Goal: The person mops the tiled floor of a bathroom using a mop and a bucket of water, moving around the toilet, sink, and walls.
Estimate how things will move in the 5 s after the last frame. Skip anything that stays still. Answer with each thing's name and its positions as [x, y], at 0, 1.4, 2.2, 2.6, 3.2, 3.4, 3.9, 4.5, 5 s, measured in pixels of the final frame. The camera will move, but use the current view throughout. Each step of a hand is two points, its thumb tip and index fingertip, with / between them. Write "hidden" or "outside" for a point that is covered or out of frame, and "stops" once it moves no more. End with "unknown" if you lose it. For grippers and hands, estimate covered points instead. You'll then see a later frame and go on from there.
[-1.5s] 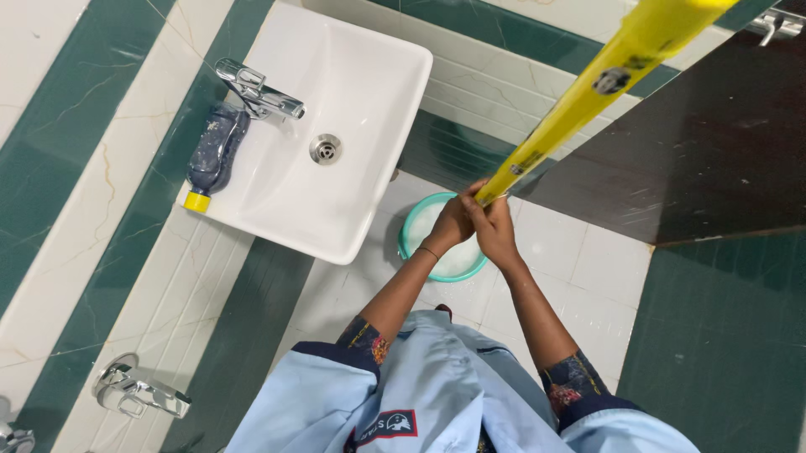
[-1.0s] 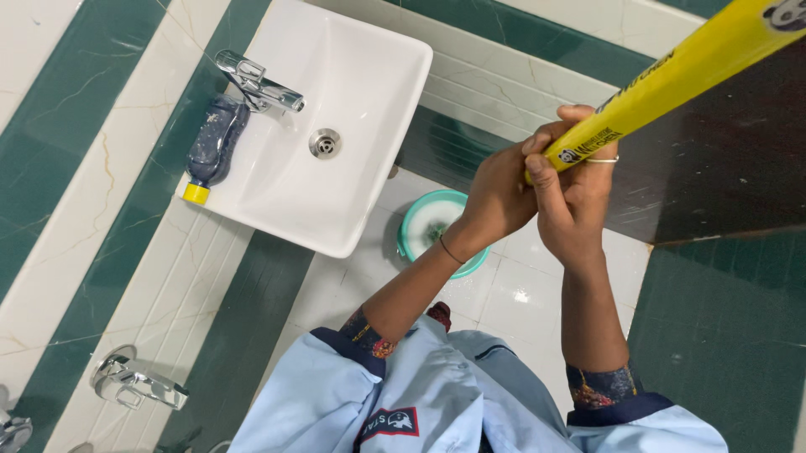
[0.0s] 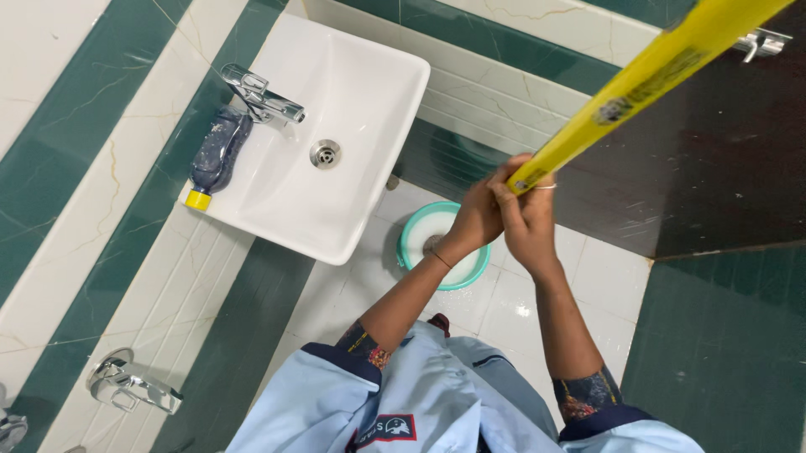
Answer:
yellow-handled string mop: [535, 170] [503, 147] [603, 144] [685, 163] [669, 231] [619, 252] [536, 258] [538, 334] [604, 408]
left hand: [519, 194]/[520, 165] [523, 153]/[524, 147] unknown
right hand: [500, 186]/[511, 166] [501, 217]/[521, 188] [572, 154]/[578, 127] [659, 169]/[684, 145] [618, 234]/[629, 222] [570, 258]/[575, 242] [513, 256]/[512, 246] [524, 313]/[526, 313] [576, 376]/[576, 377]

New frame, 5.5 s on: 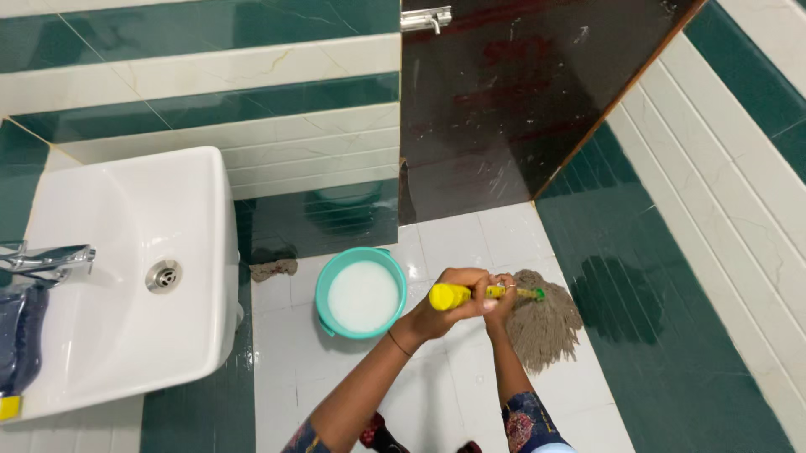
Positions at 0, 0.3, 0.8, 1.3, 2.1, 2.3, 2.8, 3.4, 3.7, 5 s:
yellow-handled string mop: [496, 292] [458, 287] [400, 317] [379, 418] outside outside outside [491, 388] [452, 355] outside
left hand: [494, 305]/[465, 305] [465, 366]/[445, 366] [398, 428]/[399, 405] outside outside outside outside [436, 412]/[417, 408] outside outside
right hand: [489, 275]/[495, 278] [449, 271]/[449, 263] [402, 298]/[396, 300] [390, 382]/[391, 379] outside outside outside [490, 376]/[488, 368] [452, 332]/[447, 331] outside

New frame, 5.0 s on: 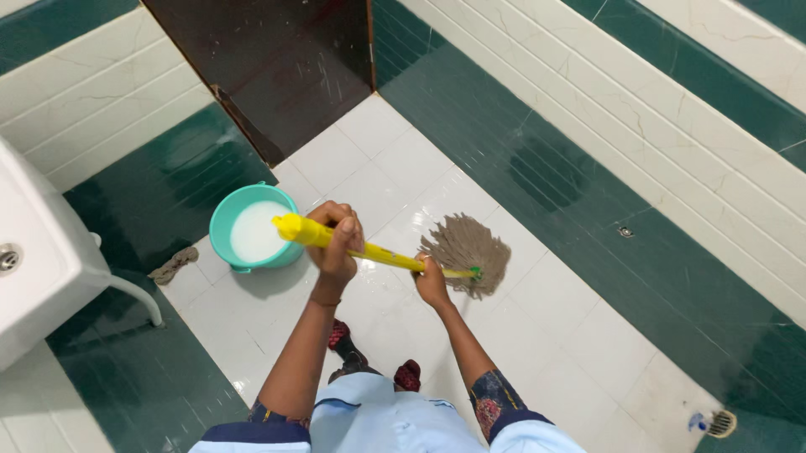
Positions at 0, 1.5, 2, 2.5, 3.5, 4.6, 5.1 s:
yellow-handled string mop: [409, 264] [316, 217] [311, 267] [305, 408] outside outside outside
left hand: [351, 218]/[348, 233] [296, 266]/[281, 279] [326, 328]/[326, 333] outside outside outside outside
right hand: [415, 269]/[416, 265] [332, 209]/[334, 213] [319, 251]/[319, 254] [320, 379]/[318, 376] [244, 428]/[242, 429] outside outside

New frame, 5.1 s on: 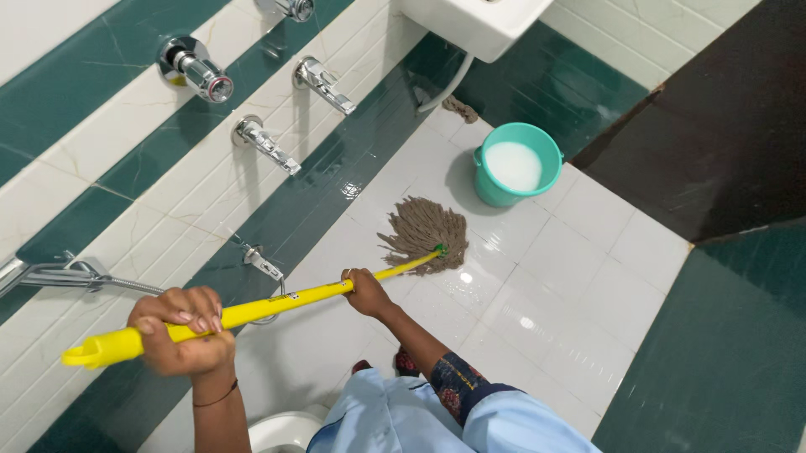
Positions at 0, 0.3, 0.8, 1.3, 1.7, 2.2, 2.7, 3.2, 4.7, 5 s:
yellow-handled string mop: [327, 292] [378, 288] [461, 343] [511, 330] [491, 308] [408, 307] [271, 356] [260, 437] outside outside
left hand: [137, 322]/[180, 324] [255, 256]/[268, 272] [437, 257]/[426, 273] [527, 242]/[513, 256] [442, 260]/[432, 271] [323, 370]/[315, 371] outside outside outside outside
right hand: [344, 291]/[344, 285] [392, 290]/[394, 287] [456, 344]/[462, 343] [500, 332]/[505, 331] [489, 310]/[487, 312] [415, 297]/[420, 297] [293, 333]/[294, 331] [288, 402]/[281, 397] [317, 411]/[317, 415] outside

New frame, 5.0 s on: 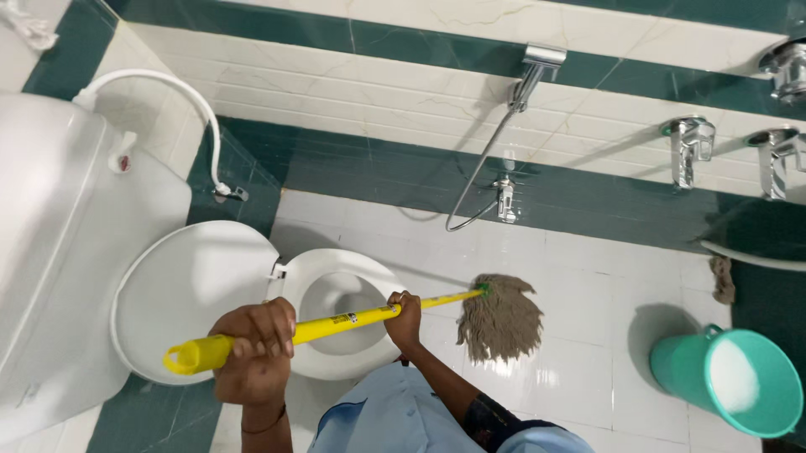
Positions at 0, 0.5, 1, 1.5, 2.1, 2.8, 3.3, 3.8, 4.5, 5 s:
yellow-handled string mop: [382, 315] [338, 334] [443, 372] [560, 360] [583, 340] [581, 443] outside outside outside outside
left hand: [240, 344]/[256, 351] outside outside [563, 435]/[550, 435] [552, 316]/[546, 319] [629, 381]/[613, 381] outside outside outside outside
right hand: [389, 307]/[392, 309] [345, 320]/[347, 315] [434, 340]/[429, 334] [532, 330]/[536, 326] [557, 328]/[570, 327] [549, 433]/[559, 441] outside outside [760, 436]/[773, 431] outside/[724, 452]

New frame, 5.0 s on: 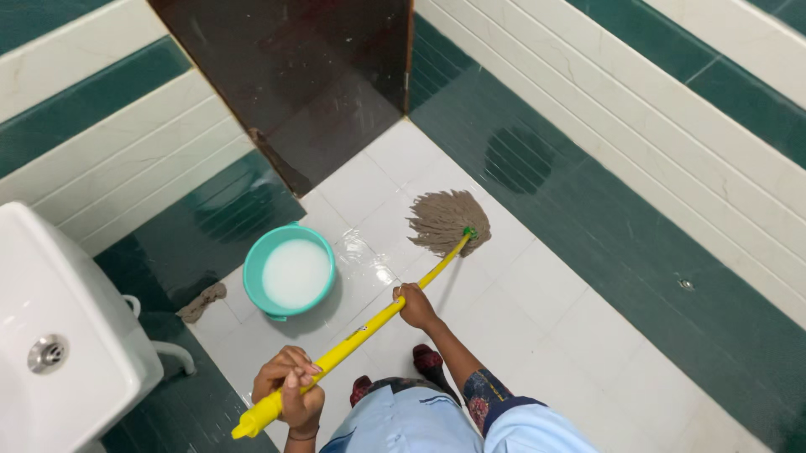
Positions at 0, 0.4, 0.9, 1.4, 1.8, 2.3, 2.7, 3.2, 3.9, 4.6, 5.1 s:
yellow-handled string mop: [390, 311] [485, 312] [631, 354] [704, 326] [683, 316] [705, 317] [678, 257] [579, 238] [497, 287] [600, 418] [642, 396]
left hand: [295, 371]/[299, 375] [423, 301]/[417, 309] [619, 337]/[606, 335] [776, 270]/[754, 270] [742, 240]/[726, 240] [797, 239]/[779, 246] [759, 147]/[798, 120] [681, 139]/[687, 126] [611, 226]/[602, 236] [724, 374]/[725, 364] [716, 291]/[717, 296]
right hand: [406, 303]/[398, 301] [487, 314]/[482, 307] [612, 351]/[610, 349] [652, 331]/[658, 331] [639, 333]/[646, 334] [647, 342]/[656, 347] [626, 287]/[627, 286] [540, 269]/[546, 272] [445, 316]/[449, 320] [541, 427]/[542, 422] [583, 412]/[585, 412]

